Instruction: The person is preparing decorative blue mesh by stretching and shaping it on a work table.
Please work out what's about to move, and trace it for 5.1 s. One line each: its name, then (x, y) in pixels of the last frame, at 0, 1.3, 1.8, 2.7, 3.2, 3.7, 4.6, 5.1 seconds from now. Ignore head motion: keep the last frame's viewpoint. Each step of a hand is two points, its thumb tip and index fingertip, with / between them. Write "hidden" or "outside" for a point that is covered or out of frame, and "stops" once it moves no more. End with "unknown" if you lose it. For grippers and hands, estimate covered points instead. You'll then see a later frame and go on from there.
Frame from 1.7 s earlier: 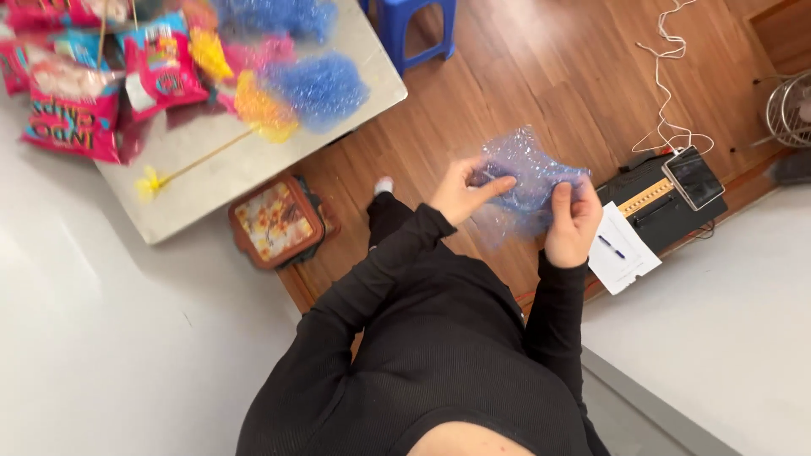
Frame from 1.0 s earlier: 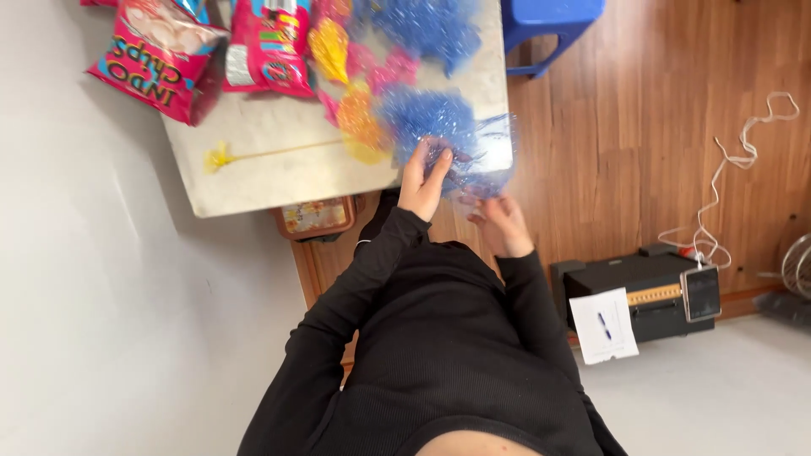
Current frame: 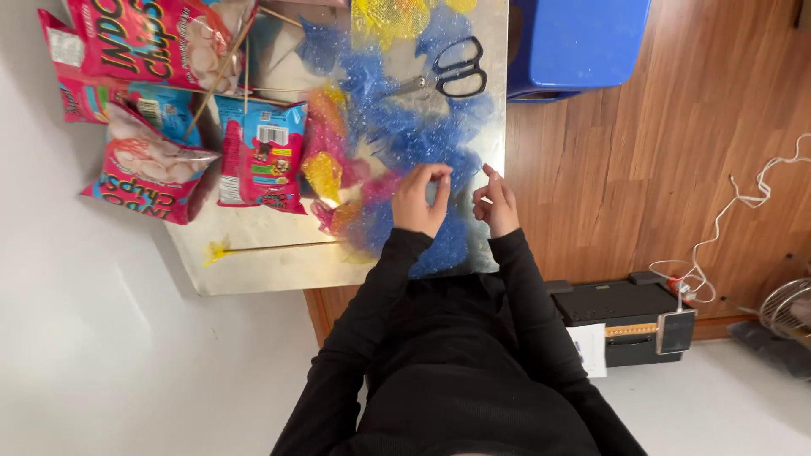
blue glitter mesh piece: (454, 171) (376, 275) (397, 324) (403, 242) (424, 241) hidden hidden hidden
blue glitter mesh piece: (416, 137) (416, 137) (416, 137) (416, 137) (416, 137) (408, 213) (388, 237) (395, 260)
left hand: (448, 178)/(451, 172) (378, 305)/(323, 234) (390, 304)/(388, 301) (385, 227)/(369, 209) (400, 207)/(392, 206) (374, 230)/(378, 226) (325, 287)/(326, 292) (408, 353)/(404, 324)
right hand: (496, 173)/(486, 167) (414, 275)/(409, 278) (391, 331)/(412, 291) (424, 232)/(437, 220) (394, 254)/(402, 238) (397, 261)/(395, 246) (433, 253)/(426, 263) (400, 277)/(418, 278)

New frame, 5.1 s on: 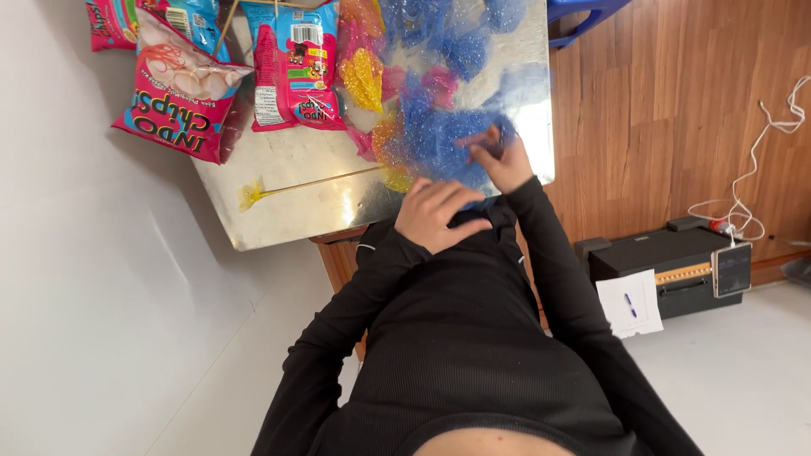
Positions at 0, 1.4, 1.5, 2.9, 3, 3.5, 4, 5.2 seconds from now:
blue glitter mesh piece: (454, 149) (456, 160) (459, 160) (470, 137) (470, 137) (470, 137) hidden hidden
blue glitter mesh piece: hidden (407, 90) (407, 90) (407, 90) (407, 90) (407, 90) (443, 117) (464, 158)
left hand: (490, 227)/(481, 197) (448, 166)/(439, 164) (445, 164)/(420, 178) (449, 174)/(446, 143) (438, 171)/(435, 129) (420, 119)/(422, 97) (430, 139)/(438, 139) (424, 139)/(417, 155)
right hand: (468, 150)/(491, 140) (484, 144)/(486, 146) (491, 146)/(494, 148) (451, 165)/(445, 138) (449, 186)/(444, 143) (435, 171)/(437, 131) (481, 135)/(465, 117) (509, 144)/(502, 139)

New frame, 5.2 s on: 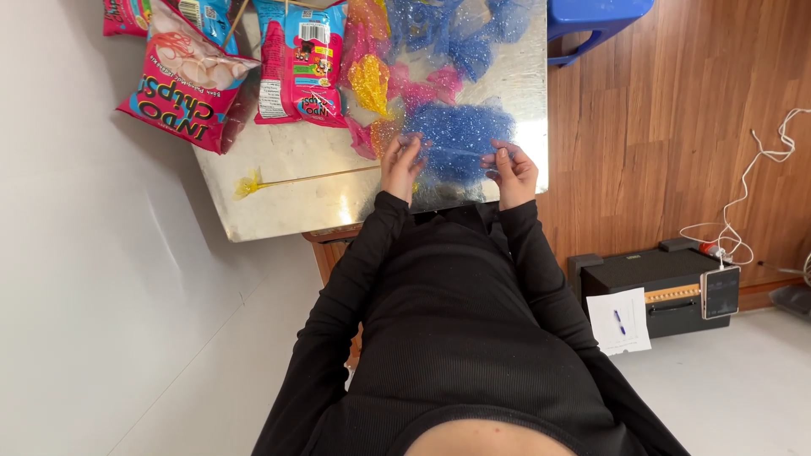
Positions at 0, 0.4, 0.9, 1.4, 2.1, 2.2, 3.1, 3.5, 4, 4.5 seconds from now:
blue glitter mesh piece: (456, 158) (462, 133) (462, 133) (462, 133) hidden hidden hidden hidden hidden hidden
blue glitter mesh piece: hidden (417, 20) (417, 20) (417, 20) (427, 79) (438, 96) (442, 145) (450, 164) (465, 145) (459, 141)
left hand: (418, 137)/(411, 152) (419, 144)/(407, 129) (478, 123)/(482, 109) (417, 30)/outside (429, 70)/(410, 59) (419, 102)/(417, 99) (434, 153)/(421, 126) (444, 159)/(440, 157) (443, 120)/(439, 117) (428, 141)/(424, 136)
right hand: (501, 147)/(494, 142) (492, 153)/(539, 125) (442, 185)/(445, 154) (457, 96)/(478, 48) (475, 34)/(438, 46) (478, 45)/(430, 56) (449, 161)/(451, 121) (486, 138)/(486, 138) (505, 151)/(519, 135) (451, 179)/(439, 151)

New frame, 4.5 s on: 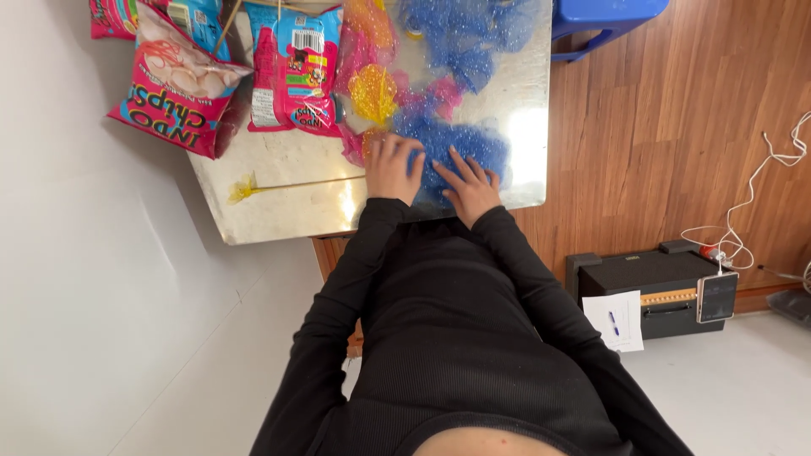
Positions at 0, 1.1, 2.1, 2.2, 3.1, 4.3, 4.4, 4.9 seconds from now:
yellow glitter mesh piece: (374, 146) (374, 146) (374, 146) (374, 146) (374, 146) (359, 87) (359, 101) (359, 101)
pink glitter mesh piece: (354, 146) (354, 146) (354, 146) (354, 146) (357, 140) (314, 103) stops
pink glitter mesh piece: (408, 91) (408, 91) (408, 91) (408, 91) (408, 91) (408, 91) (427, 93) (374, 160)
left hand: (422, 156)/(418, 150) (446, 169)/(438, 151) (453, 208)/(449, 198) (446, 196)/(441, 197) (362, 149)/(332, 136) (377, 97)/(375, 84) (420, 103)/(424, 97) (415, 122)/(425, 116)
right hand: (445, 191)/(434, 164) (442, 191)/(440, 191) (461, 192)/(468, 196) (460, 192)/(465, 192) (402, 193)/(393, 159) (423, 166)/(426, 136) (431, 163)/(434, 136) (433, 173)/(439, 144)

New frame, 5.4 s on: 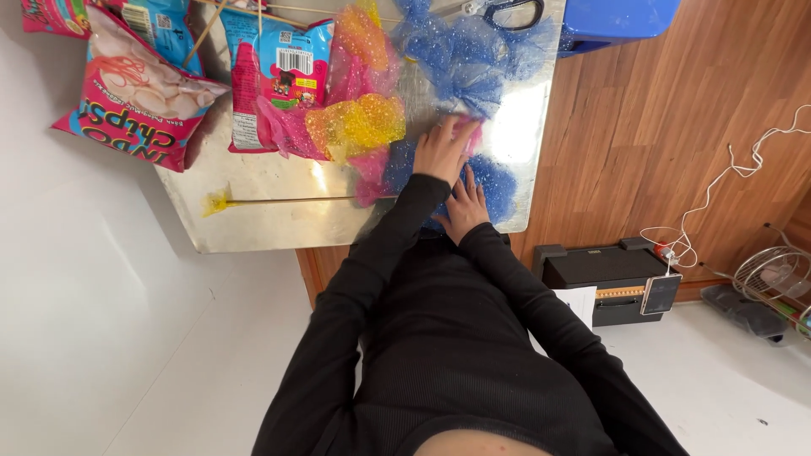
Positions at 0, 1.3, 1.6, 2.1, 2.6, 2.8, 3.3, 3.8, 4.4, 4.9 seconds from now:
blue glitter mesh piece: (469, 86) (458, 97) (454, 141) (444, 200) (411, 204) (381, 213) (415, 218) (461, 191) (459, 173) (459, 173)
pink glitter mesh piece: (469, 133) (376, 150) stops
small blue mesh scrap: hidden hidden hidden hidden (388, 169) (379, 198) (339, 183) stops
left hand: (467, 152)/(476, 120) (438, 132)/(438, 103) (449, 225)/(456, 194) (463, 292)/(413, 227) (382, 263)/(385, 236) (394, 283)/(388, 263) (303, 238)/(347, 183) (431, 223)/(434, 223) (423, 192)/(408, 165) (425, 200)/(447, 168)
right hand: (432, 218)/(437, 177) (467, 158)/(471, 140) (465, 155)/(440, 135) (450, 236)/(462, 222) (434, 242)/(441, 237) (395, 260)/(398, 255) (451, 258)/(446, 255) (506, 242)/(483, 250) (488, 205)/(492, 185) (450, 205)/(459, 173)

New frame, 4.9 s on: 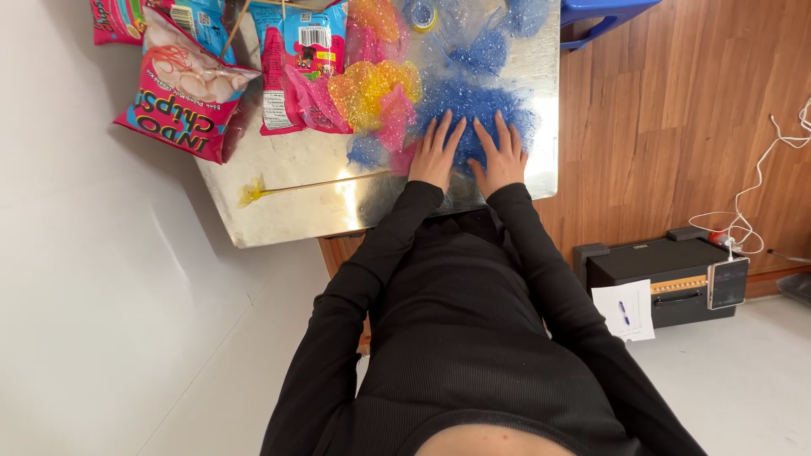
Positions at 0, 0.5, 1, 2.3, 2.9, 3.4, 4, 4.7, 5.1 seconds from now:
blue glitter mesh piece: (479, 53) (479, 53) (479, 53) (479, 53) (452, 115) (474, 154) (475, 149) (476, 117) (470, 117)
left hand: (446, 164)/(463, 118) (459, 170)/(466, 130) (454, 168)/(466, 132) (465, 81)/(461, 53) (468, 148)/(471, 149) (475, 198)/(478, 180) (457, 149)/(452, 139) (464, 137)/(469, 110) (441, 171)/(469, 125)
right hand: (471, 159)/(475, 120) (464, 162)/(474, 124) (467, 165)/(476, 126) (508, 131)/(489, 102) (466, 133)/(469, 90) (504, 139)/(485, 128) (526, 155)/(511, 134) (480, 137)/(471, 127) (471, 139)/(466, 102)

